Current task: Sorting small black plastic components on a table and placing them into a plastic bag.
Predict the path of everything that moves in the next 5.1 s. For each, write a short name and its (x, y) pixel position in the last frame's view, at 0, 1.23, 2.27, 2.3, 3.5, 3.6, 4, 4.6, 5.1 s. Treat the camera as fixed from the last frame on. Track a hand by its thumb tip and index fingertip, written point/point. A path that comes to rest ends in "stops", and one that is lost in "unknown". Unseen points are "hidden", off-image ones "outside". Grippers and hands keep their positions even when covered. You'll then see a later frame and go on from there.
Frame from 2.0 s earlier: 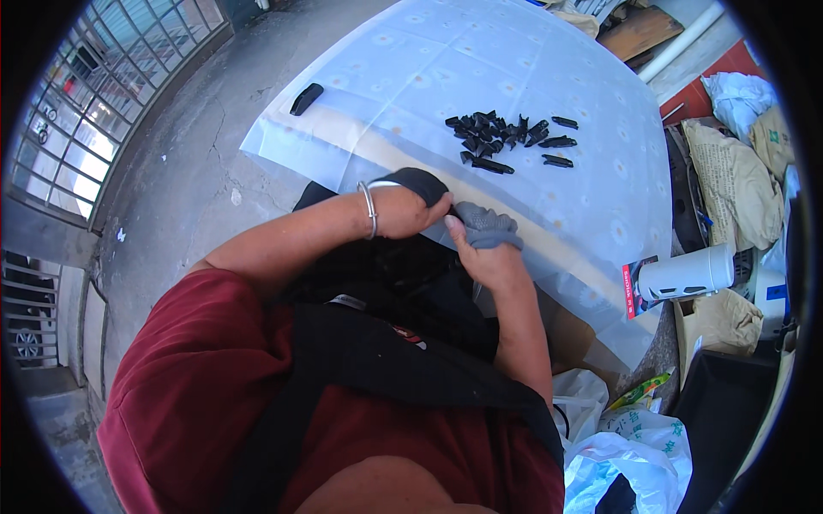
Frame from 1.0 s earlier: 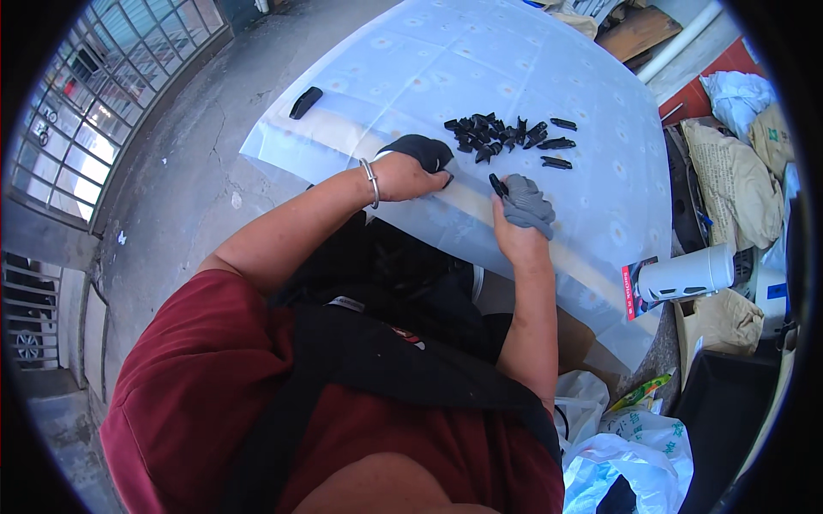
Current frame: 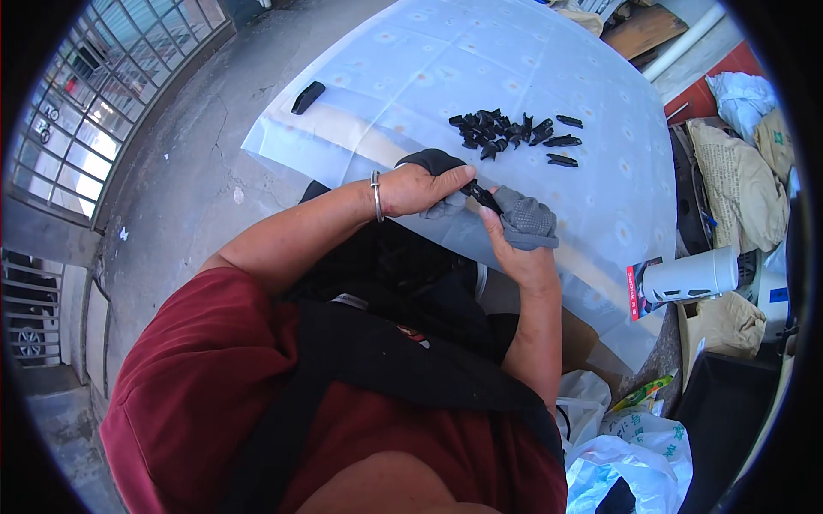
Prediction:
long black plastic piece: (562, 159) (536, 179) (480, 183) (480, 183) (481, 189) (483, 185) hidden hidden hidden
long black plastic piece: (562, 141) (562, 141) (562, 141) (562, 141) (562, 141) (562, 141) (562, 141) (547, 188) (550, 196)
long black plastic piece: hidden hidden hidden hidden hidden hidden hidden (537, 179) (520, 177)
small black plastic piece: hidden (472, 147) (467, 175) (467, 175) (470, 180) hidden hidden hidden hidden
left hand: (475, 172)/(462, 188) (467, 146)/(467, 138) (471, 163)/(476, 183) (468, 158)/(473, 180) (477, 160)/(465, 178) (480, 168)/(468, 179) (417, 182)/(401, 194) (432, 183)/(441, 186) (463, 181)/(457, 170)
right hand: (485, 210)/(494, 194) (542, 186)/(549, 183) (471, 196)/(483, 183) (472, 196)/(484, 184) (483, 207)/(491, 189) (479, 199)/(490, 182) (524, 172)/(535, 162) (559, 176)/(566, 164) (524, 184)/(532, 172)

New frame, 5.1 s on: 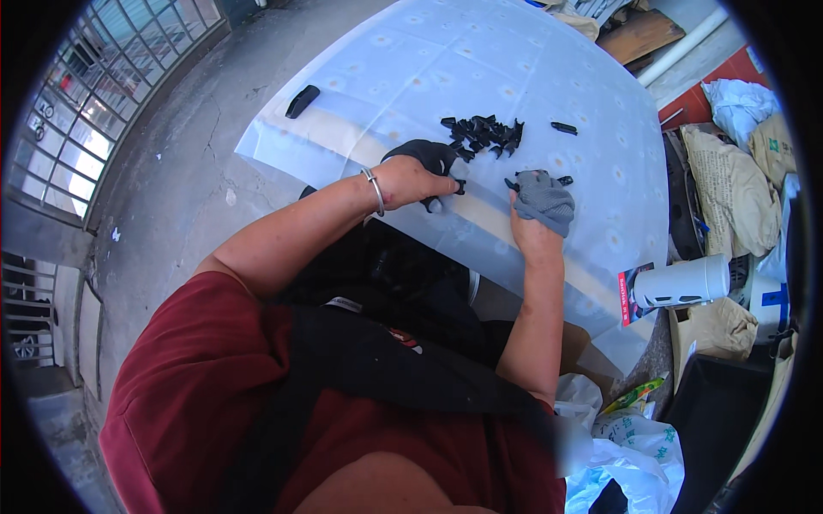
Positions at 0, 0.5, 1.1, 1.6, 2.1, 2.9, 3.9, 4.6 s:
long black plastic piece: (543, 205) (547, 216) (547, 216) (533, 204) (519, 193) (474, 200) hidden hidden
long black plastic piece: (531, 176) (529, 176) (529, 176) (529, 176) (529, 176) (529, 176) (525, 177) (480, 189)
long black plastic piece: (513, 185) (468, 205) (470, 200) hidden hidden hidden hidden hidden
left hand: (457, 190)/(450, 178) (467, 206)/(457, 205) (457, 174)/(450, 189) (438, 185)/(415, 180) (450, 158)/(451, 146) (454, 172)/(450, 191) (470, 154)/(460, 146) (470, 186)/(462, 179)
right hand: (517, 192)/(525, 180) (459, 216)/(469, 191) (473, 215)/(483, 198) (517, 215)/(521, 205) (512, 200)/(525, 187) (472, 212)/(481, 193) (519, 172)/(532, 172) (469, 202)/(479, 185)

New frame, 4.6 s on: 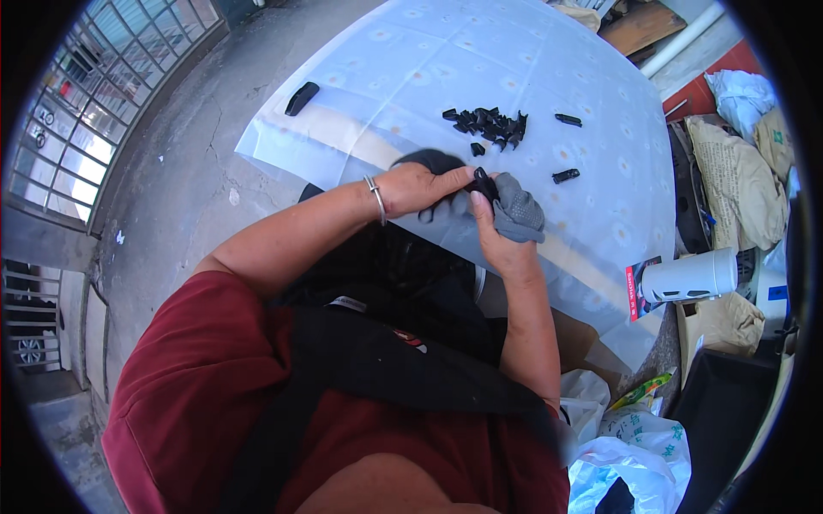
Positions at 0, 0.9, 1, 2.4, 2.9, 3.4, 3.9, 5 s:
long black plastic piece: (568, 120) (568, 120) (568, 120) (568, 120) (568, 120) (568, 120) (564, 126) (479, 215)
long black plastic piece: (566, 175) (566, 175) (566, 175) (479, 180) (479, 192) hidden hidden hidden
small black plastic piece: (477, 149) (477, 149) (477, 149) (466, 182) (468, 181) hidden hidden hidden
left hand: (474, 181)/(466, 173) (470, 176)/(463, 176) (468, 182)/(464, 174) (470, 179)/(461, 189) (468, 167)/(460, 180) (438, 173)/(425, 169) (455, 123)/(460, 121) (454, 210)/(459, 194)
right hand: (474, 197)/(483, 179) (481, 203)/(489, 187) (478, 201)/(487, 186) (469, 196)/(480, 179) (482, 204)/(491, 187) (490, 192)/(499, 189) (573, 134)/(572, 124) (469, 221)/(483, 201)

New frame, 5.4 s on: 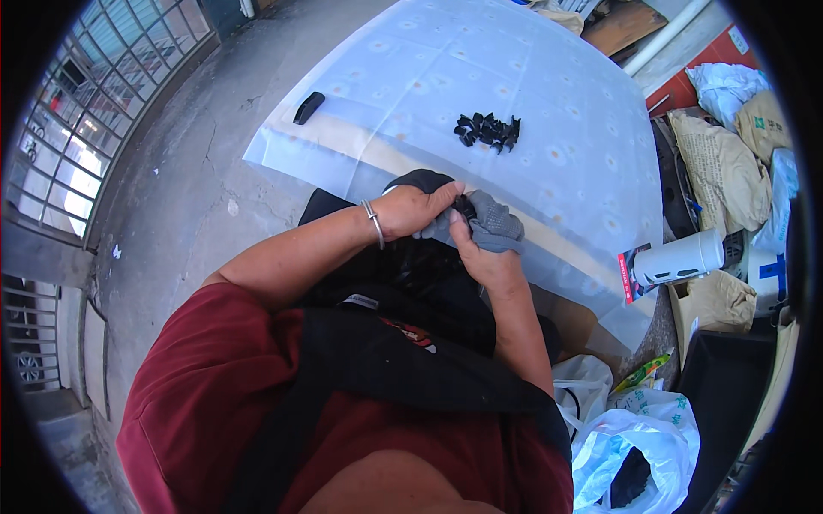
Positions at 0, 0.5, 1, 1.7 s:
left hand: (459, 185)/(450, 195) (466, 176)/(456, 190) (462, 197)/(447, 201) (461, 145)/(466, 134)
right hand: (457, 215)/(469, 200) (477, 222)/(485, 206) (457, 223)/(466, 206) (526, 161)/(530, 149)

